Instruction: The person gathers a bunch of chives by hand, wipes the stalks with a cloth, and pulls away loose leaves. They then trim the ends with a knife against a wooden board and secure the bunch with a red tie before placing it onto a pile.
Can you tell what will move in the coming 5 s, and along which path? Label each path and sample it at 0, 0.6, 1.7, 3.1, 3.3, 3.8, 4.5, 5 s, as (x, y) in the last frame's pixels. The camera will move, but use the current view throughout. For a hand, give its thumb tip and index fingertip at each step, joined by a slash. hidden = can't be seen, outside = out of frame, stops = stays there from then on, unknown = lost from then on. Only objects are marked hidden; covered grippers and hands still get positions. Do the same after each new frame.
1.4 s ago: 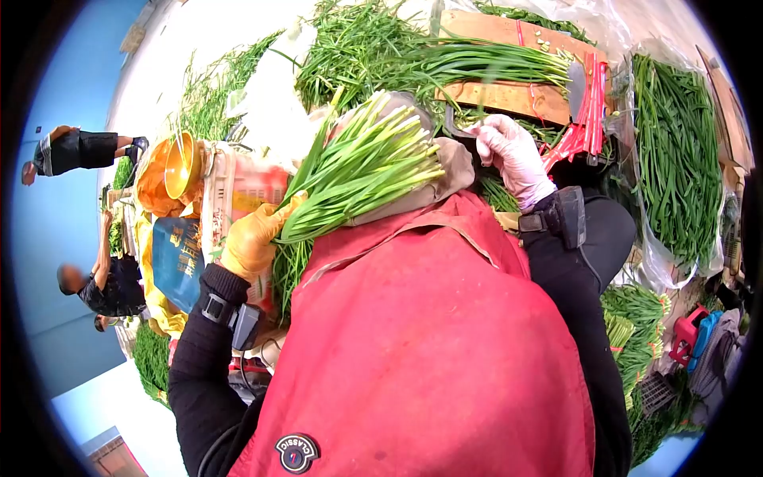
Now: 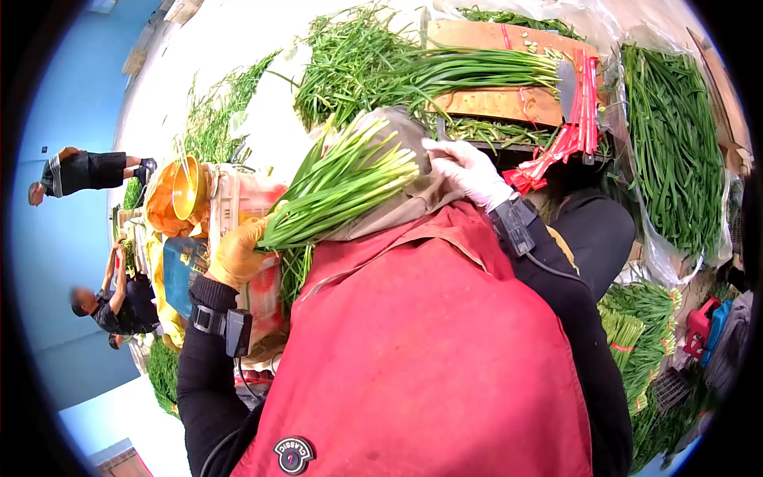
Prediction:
left hand: (274, 244)/(289, 216) (281, 250)/(290, 218) (282, 249)/(293, 228) (283, 252)/(296, 233) (287, 257)/(299, 231) (286, 261)/(299, 234) (291, 265)/(300, 232) (293, 252)/(301, 236)
right hand: (435, 167)/(427, 150) (421, 167)/(421, 168) (419, 174)/(418, 167) (406, 195)/(399, 171) (400, 194)/(396, 183) (398, 195)/(391, 188) (395, 180)/(401, 171) (402, 164)/(407, 152)

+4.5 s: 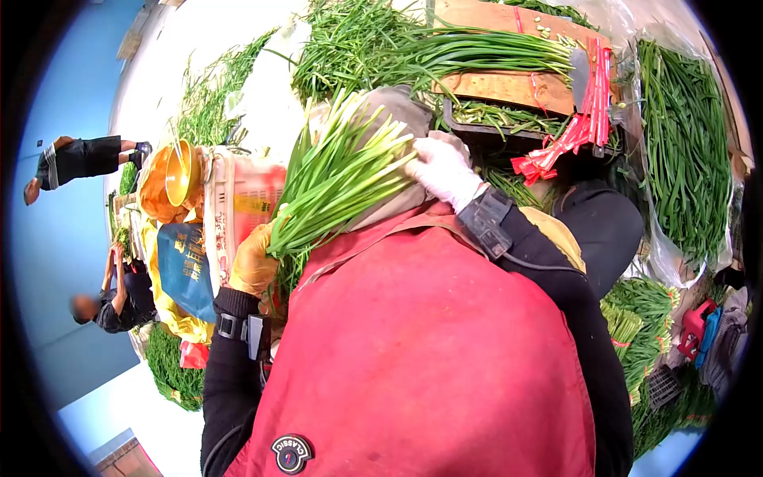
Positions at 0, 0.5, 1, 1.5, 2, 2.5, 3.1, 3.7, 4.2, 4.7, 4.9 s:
large bunch of chives: (334, 179) (334, 182) (338, 181) (337, 184) (342, 182) (336, 182) (313, 190) (309, 199) (265, 168) (357, 118) (391, 193)
brown wiping cloth: (399, 200) (399, 200) (399, 200) (399, 200) (399, 200) (399, 200) (404, 130) (403, 163) (379, 210) stops
left hand: (288, 255)/(298, 221) (291, 242)/(299, 225) (288, 250)/(298, 227) (290, 249)/(298, 227) (295, 239)/(304, 226) (294, 246)/(300, 225) (256, 255)/(272, 212) (266, 251)/(278, 226) (199, 192)/(218, 160) (235, 205)/(269, 136) (322, 278)/(358, 235)
right hand: (400, 166)/(406, 156) (408, 149)/(413, 137) (414, 156)/(420, 143) (405, 175)/(399, 164) (407, 157)/(403, 155) (475, 162)/(462, 132) (393, 185)/(371, 170) (396, 212)/(381, 203) (485, 152)/(470, 132) (458, 151)/(397, 127) (466, 133)/(430, 128)

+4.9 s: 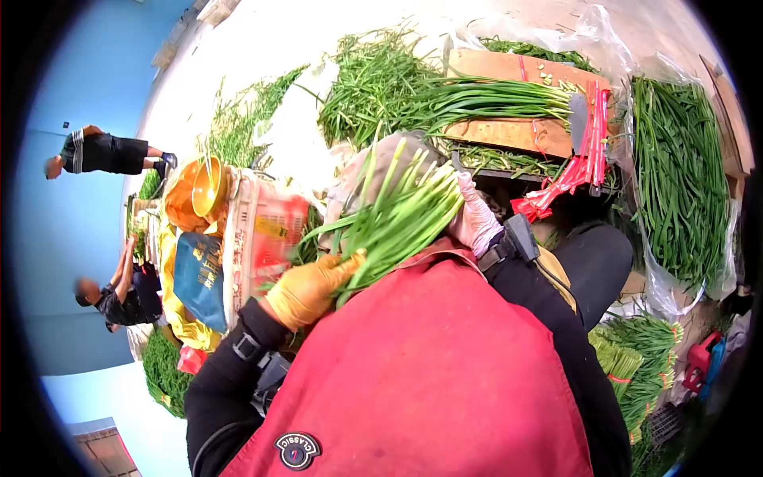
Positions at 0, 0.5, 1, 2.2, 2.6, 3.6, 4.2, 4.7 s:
large bunch of chives: (396, 221) (375, 219) (375, 205) (420, 225) (422, 226) (419, 228) (423, 227) (416, 224)
left hand: (330, 289)/(365, 254) (307, 174)/(309, 163) (374, 161)/(378, 121) (423, 216)/(427, 204) (425, 210)/(433, 202) (420, 207)/(434, 200) (420, 207)/(433, 197) (411, 203)/(428, 194)
right hand: (463, 172)/(434, 168) (438, 154)/(424, 146) (426, 151)/(397, 133) (489, 114)/(483, 112) (449, 169)/(436, 145) (243, 196)/(180, 141) (294, 181)/(279, 45) (482, 210)/(476, 198)

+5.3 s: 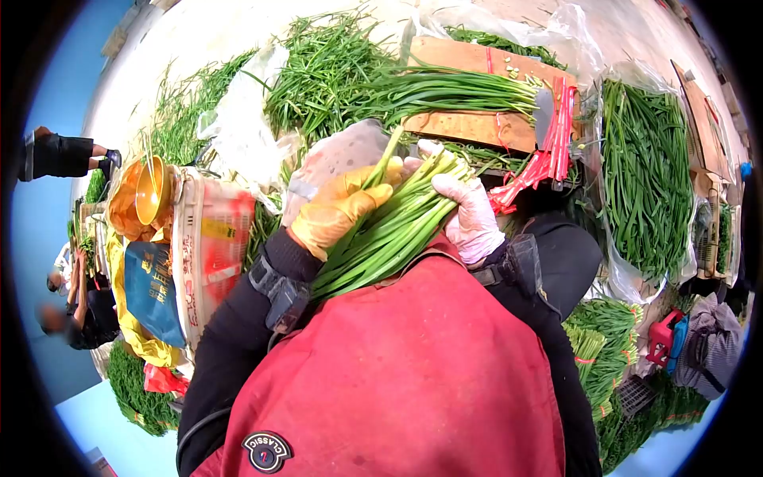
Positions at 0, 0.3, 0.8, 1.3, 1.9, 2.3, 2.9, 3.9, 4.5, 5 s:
large bunch of chives: (387, 227) (398, 222) (415, 229) (439, 218) (433, 228) (425, 226) (417, 228) (400, 218) (387, 221) (397, 219)
left hand: (391, 186)/(405, 173) (412, 176)/(419, 188) (433, 193)/(444, 196) (454, 224)/(464, 197) (449, 219)/(455, 198) (434, 209)/(444, 194) (431, 209)/(443, 201) (412, 207)/(427, 189) (390, 207)/(409, 192) (404, 199)/(428, 209)
right hand: (437, 183)/(426, 146) (443, 188)/(428, 140) (472, 198)/(451, 140) (494, 185)/(486, 163) (461, 182)/(466, 179) (593, 165)/(586, 156) (462, 184)/(451, 173) (607, 138)/(602, 136) (442, 184)/(431, 171) (419, 172)/(408, 141)

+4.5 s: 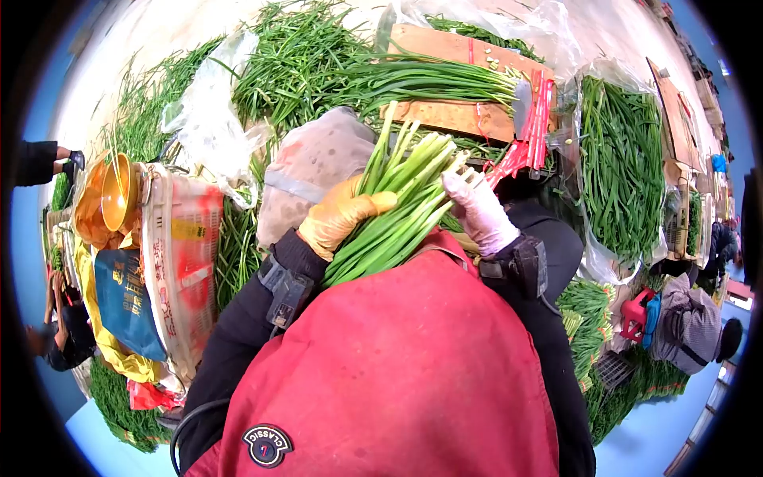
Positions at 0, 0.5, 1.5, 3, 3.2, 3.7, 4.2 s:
large bunch of chives: (393, 217) (400, 216) (580, 159) (457, 77) (468, 75) (457, 71) (457, 71)
left hand: (394, 201)/(407, 185) (403, 192)/(423, 202) (319, 180)/(337, 157) (473, 106)/(493, 59) (481, 102)/(501, 56) (538, 95)/(551, 65) (575, 120)/(590, 121)
right hand: (442, 177)/(429, 163) (425, 166)/(406, 133) (700, 203)/(704, 179) (535, 129)/(527, 115) (546, 156)/(521, 125) (632, 135)/(633, 121) (616, 106)/(617, 100)

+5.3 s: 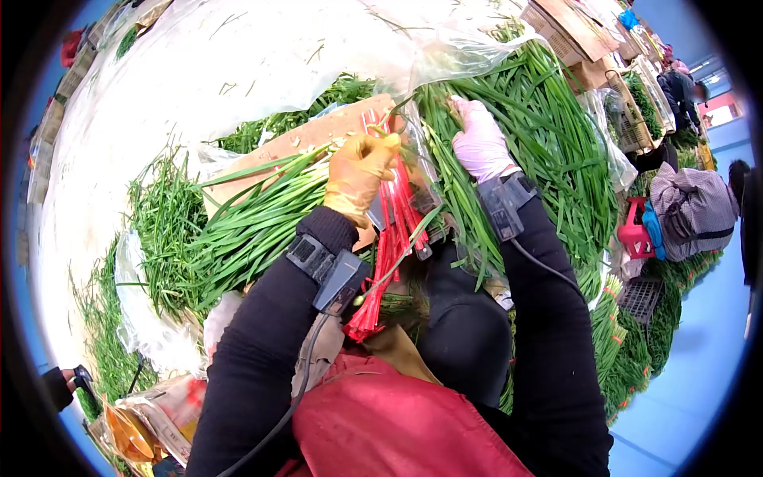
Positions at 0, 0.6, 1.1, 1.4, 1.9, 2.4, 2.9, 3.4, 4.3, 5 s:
small bunch of chives: (459, 179) (445, 196) (478, 183) (489, 205) (612, 238) (601, 374) (394, 403) (297, 403) (262, 404) (249, 405)
left hand: (392, 137)/(391, 148) (388, 138)/(399, 139) (406, 137)/(417, 145) (462, 149)/(461, 152) (509, 160)/(498, 152) (548, 395)/(554, 321) (357, 431)/(374, 416) (269, 439)/(285, 440) (244, 448)/(250, 439) (237, 436)/(240, 433)
right hand: (463, 133)/(454, 103) (423, 176)/(431, 132) (474, 170)/(454, 140) (465, 179)/(460, 137) (686, 193)/(680, 170) (679, 311)/(680, 283) (521, 366)/(483, 345) (464, 355)/(449, 363) (317, 394)/(299, 385) (370, 364)/(350, 346)

